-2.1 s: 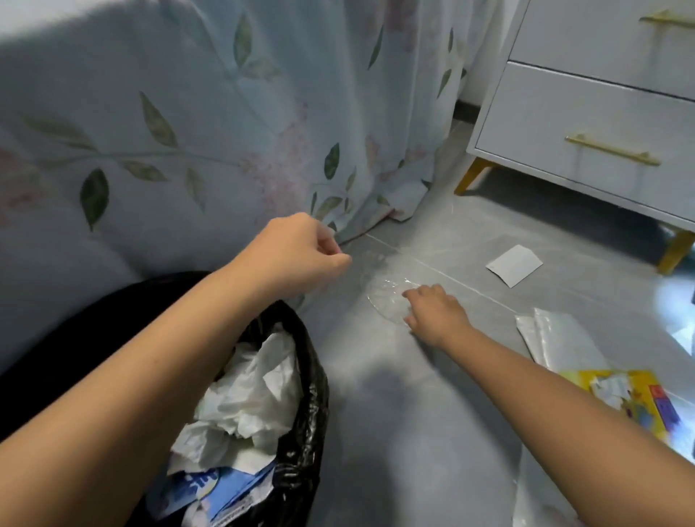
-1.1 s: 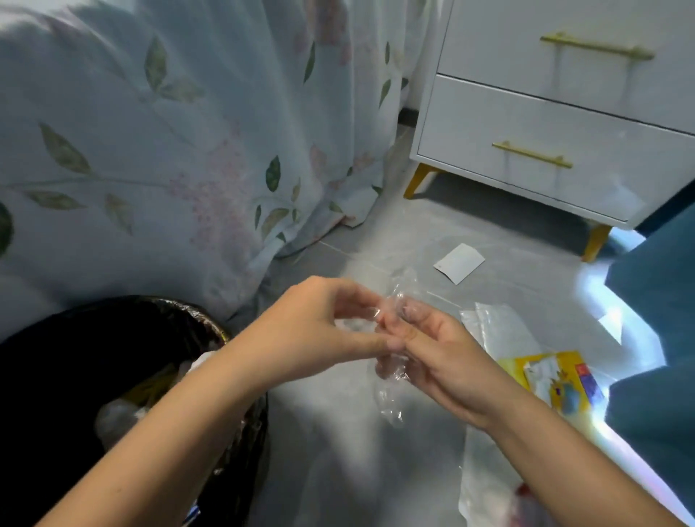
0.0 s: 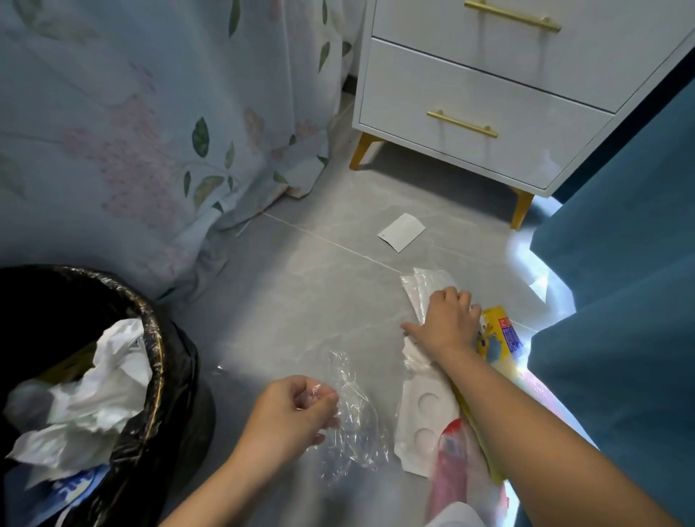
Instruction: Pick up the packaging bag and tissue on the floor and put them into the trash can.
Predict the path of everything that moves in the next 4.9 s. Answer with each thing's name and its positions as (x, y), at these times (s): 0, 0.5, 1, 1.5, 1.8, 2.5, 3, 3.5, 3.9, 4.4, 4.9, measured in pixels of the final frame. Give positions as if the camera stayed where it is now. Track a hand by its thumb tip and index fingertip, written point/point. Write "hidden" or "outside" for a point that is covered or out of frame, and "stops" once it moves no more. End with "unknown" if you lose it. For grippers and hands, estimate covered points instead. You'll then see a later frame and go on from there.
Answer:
clear crinkled plastic wrapper: (350, 422) (342, 420) (344, 327) hidden hidden hidden hidden hidden hidden hidden hidden
white plastic mailer bag: (431, 299) (442, 303) (377, 294) (345, 350) (365, 363) (306, 355) (73, 423) (85, 385) (102, 393) (84, 384) (84, 384)
left hand: (335, 393)/(335, 399) (329, 388)/(329, 392) (346, 309)/(340, 318) (335, 357)/(325, 337) (269, 282)/(335, 330) (290, 334)/(291, 317) (29, 451)/(44, 390) (51, 396)/(32, 405) (64, 392)/(58, 377) outside (340, 311)/(345, 318)
right hand: (402, 318)/(435, 297) (442, 319)/(448, 314) (400, 313)/(387, 311) (351, 372)/(356, 319) (382, 354)/(381, 341) (316, 362)/(316, 332) (44, 439)/(120, 363) (236, 409)/(246, 356) (277, 397)/(273, 362) (301, 395)/(291, 379) (401, 282)/(395, 273)

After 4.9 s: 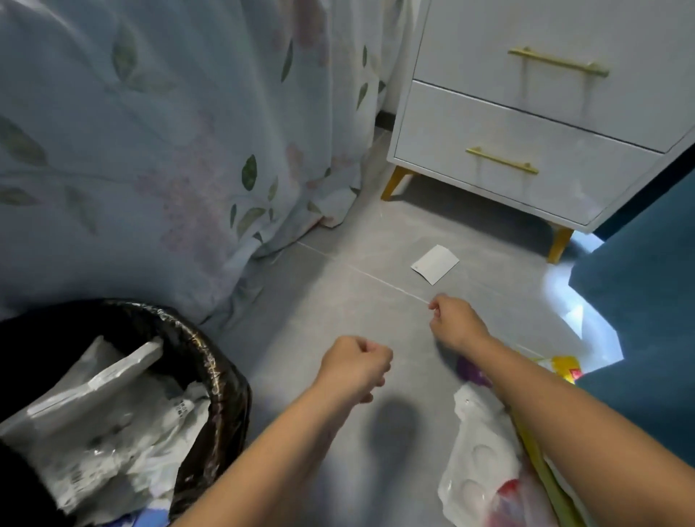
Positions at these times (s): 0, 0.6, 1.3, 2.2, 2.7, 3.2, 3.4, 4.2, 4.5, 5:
small white paper card: (434, 264) (431, 260) (394, 372) (389, 369) (392, 368) (405, 363) (409, 367) (276, 448) outside (103, 474)
translucent zip bag: hidden hidden hidden (483, 312) (463, 308) (409, 391) (411, 375) (286, 448) outside (106, 469)
left hand: (386, 351)/(391, 359) (395, 326)/(390, 337) (379, 383)/(363, 369) (393, 361)/(386, 368) (396, 358)/(386, 366) (401, 352)/(433, 354) (399, 342)/(435, 351) (287, 455)/(292, 440) (35, 470)/(17, 489) (109, 471)/(61, 453)
right hand: (439, 318)/(431, 308) (414, 281)/(423, 264) (397, 428)/(386, 393) (444, 345)/(480, 322) (463, 310)/(466, 329) (418, 364)/(397, 370) (403, 381)/(427, 341) (292, 475)/(299, 410) (236, 432)/(232, 448) (345, 431)/(342, 440)

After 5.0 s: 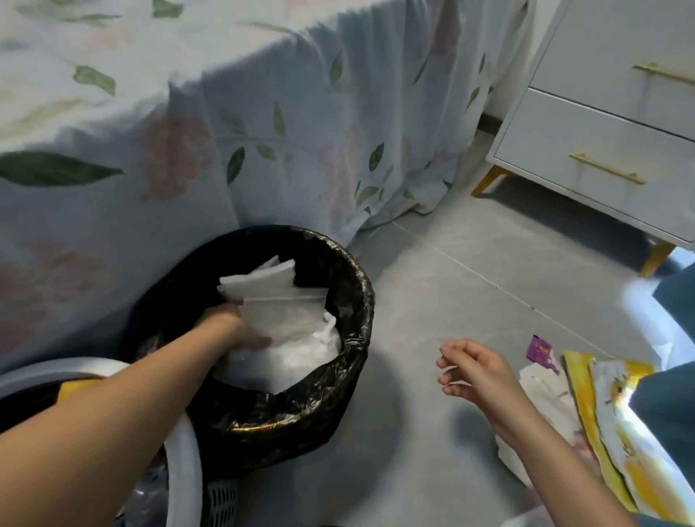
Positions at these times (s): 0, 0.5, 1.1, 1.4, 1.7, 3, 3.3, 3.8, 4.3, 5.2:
small purple sachet: (542, 353) (542, 353) (538, 346) (524, 337) (482, 351) (446, 365) (448, 365) (464, 352) (433, 357) (458, 368)
white tray with rectangular recess: (545, 384) (545, 384) (545, 384) (545, 384) (545, 384) (511, 407) (512, 409) (469, 346) (436, 359) (466, 364)
white tray with two round recesses: (532, 435) (532, 435) (532, 435) (532, 435) (532, 435) (532, 435) (532, 435) (532, 435) (492, 473) (510, 357)
left hand: (275, 342)/(242, 327) (307, 206)/(284, 196) (478, 367)/(469, 374) (482, 360)/(470, 358) (490, 344)/(491, 348) (443, 353)/(445, 356) (443, 349)/(446, 355) (461, 333)/(458, 336) (431, 344)/(434, 348) (458, 349)/(462, 352)
right hand: (441, 349)/(439, 353) (516, 366)/(517, 363) (533, 356)/(544, 340) (506, 337)/(516, 337) (474, 349)/(467, 346) (506, 411)/(517, 382) (499, 379)/(497, 350) (489, 319)/(494, 310) (475, 456)/(499, 422) (506, 322)/(505, 317)

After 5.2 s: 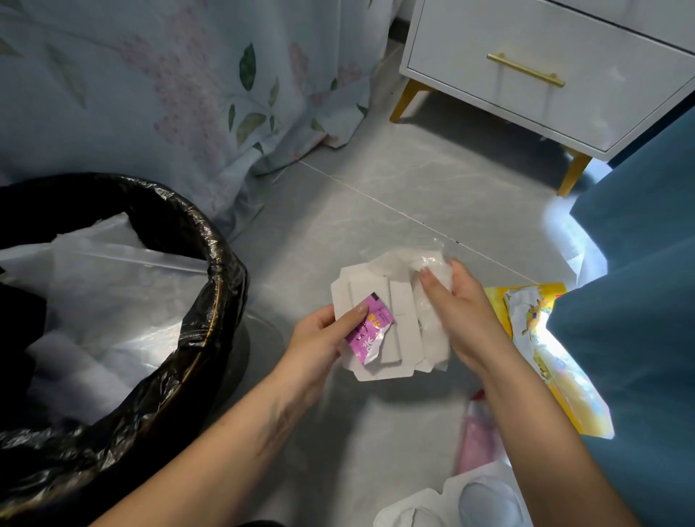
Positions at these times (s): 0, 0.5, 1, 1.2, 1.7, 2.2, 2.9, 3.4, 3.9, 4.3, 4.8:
small purple sachet: (369, 328) (357, 328) outside outside (99, 354) (77, 399) stops
white tray with rectangular recess: (377, 323) (360, 326) hidden outside (110, 344) (99, 344) stops
white tray with two round recesses: (421, 310) (421, 318) hidden outside (159, 320) stops
yellow snack bag: (545, 356) (545, 356) (545, 356) (545, 356) (545, 356) (545, 356) (534, 345) (544, 338) (421, 248) (428, 320) (418, 330)
left hand: (365, 308)/(373, 309) (374, 304)/(365, 293) outside outside (116, 353)/(55, 336) (253, 137)/(233, 127) (374, 338)/(372, 329) (376, 340)/(376, 333) (374, 290)/(340, 267) (364, 298)/(370, 290) (375, 289)/(381, 286)
right hand: (418, 267)/(417, 261) (366, 308)/(396, 255) outside/(28, 198) (111, 270)/(139, 244) (248, 319)/(245, 293) (421, 323)/(414, 308) (488, 341)/(531, 335) (528, 345)/(522, 329) (448, 252)/(437, 239) (489, 278)/(488, 264) (475, 365)/(481, 283)

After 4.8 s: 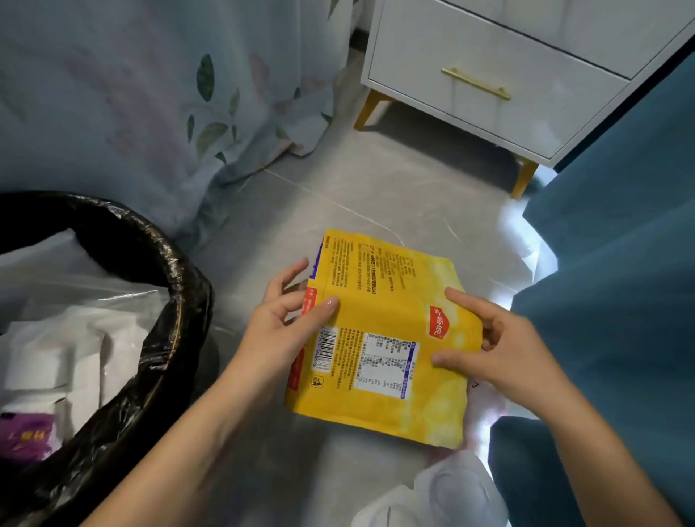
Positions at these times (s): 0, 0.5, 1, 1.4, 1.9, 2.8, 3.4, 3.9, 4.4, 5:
yellow snack bag: (382, 337) (385, 366) (403, 412) (411, 339) (397, 335) (388, 312) outside (3, 346) (90, 306) (166, 238)
trash can with black liner: (87, 348) (87, 348) (87, 348) (87, 348) (87, 348) (87, 348) (87, 348) (87, 348) (114, 312) (154, 255)
left hand: (340, 299)/(346, 295) (364, 322)/(358, 302) (386, 353)/(376, 330) (387, 297)/(318, 267) (361, 324)/(360, 309) (363, 294)/(357, 284) outside outside (68, 454)/(89, 405) (169, 369)/(173, 371)
right hand: (437, 367)/(441, 287) (448, 359)/(436, 338) (430, 376)/(394, 354) (429, 318)/(419, 317) (426, 336)/(410, 295) (428, 338)/(392, 289) outside outside (10, 294)/(41, 224) (449, 420)/(436, 394)

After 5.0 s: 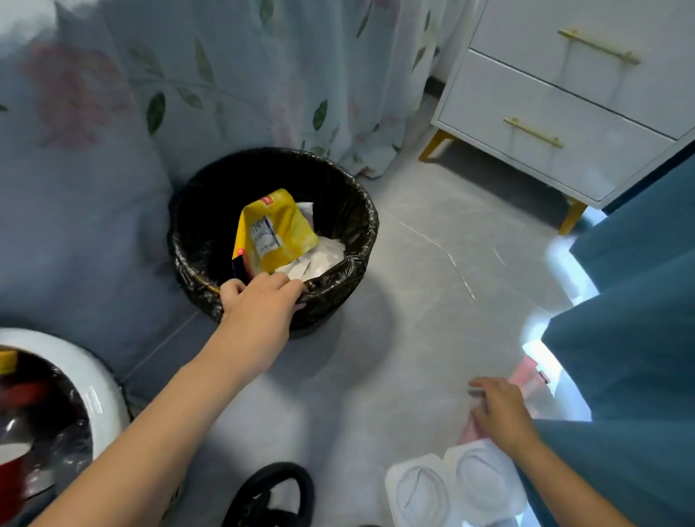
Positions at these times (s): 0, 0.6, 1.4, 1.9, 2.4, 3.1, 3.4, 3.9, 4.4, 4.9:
pink and white plastic bag: (508, 397) (485, 408) (451, 150) (350, 186) (326, 218) (292, 254) (320, 258) (320, 224) stops
white hinged plastic container: (456, 486) (456, 486) hidden hidden hidden hidden hidden (456, 501) (440, 470) (443, 384)
trash can with black liner: (274, 237) (292, 229) stops
left hand: (286, 312)/(292, 312) (341, 295)/(333, 271) (453, 203)/(431, 169) (363, 188)/(357, 174) (327, 193)/(295, 184) (270, 216)/(273, 207) (297, 217)/(303, 210) (516, 341)/(518, 339) (435, 370)/(439, 368) (423, 310)/(447, 363)
right hand: (481, 413)/(470, 391) (463, 399)/(484, 390) (421, 142)/(416, 124) (342, 177)/(347, 160) (336, 234)/(332, 232) (301, 254)/(297, 244) (296, 229)/(308, 199) (470, 462)/(468, 433) (447, 446)/(462, 444) (476, 358)/(473, 351)

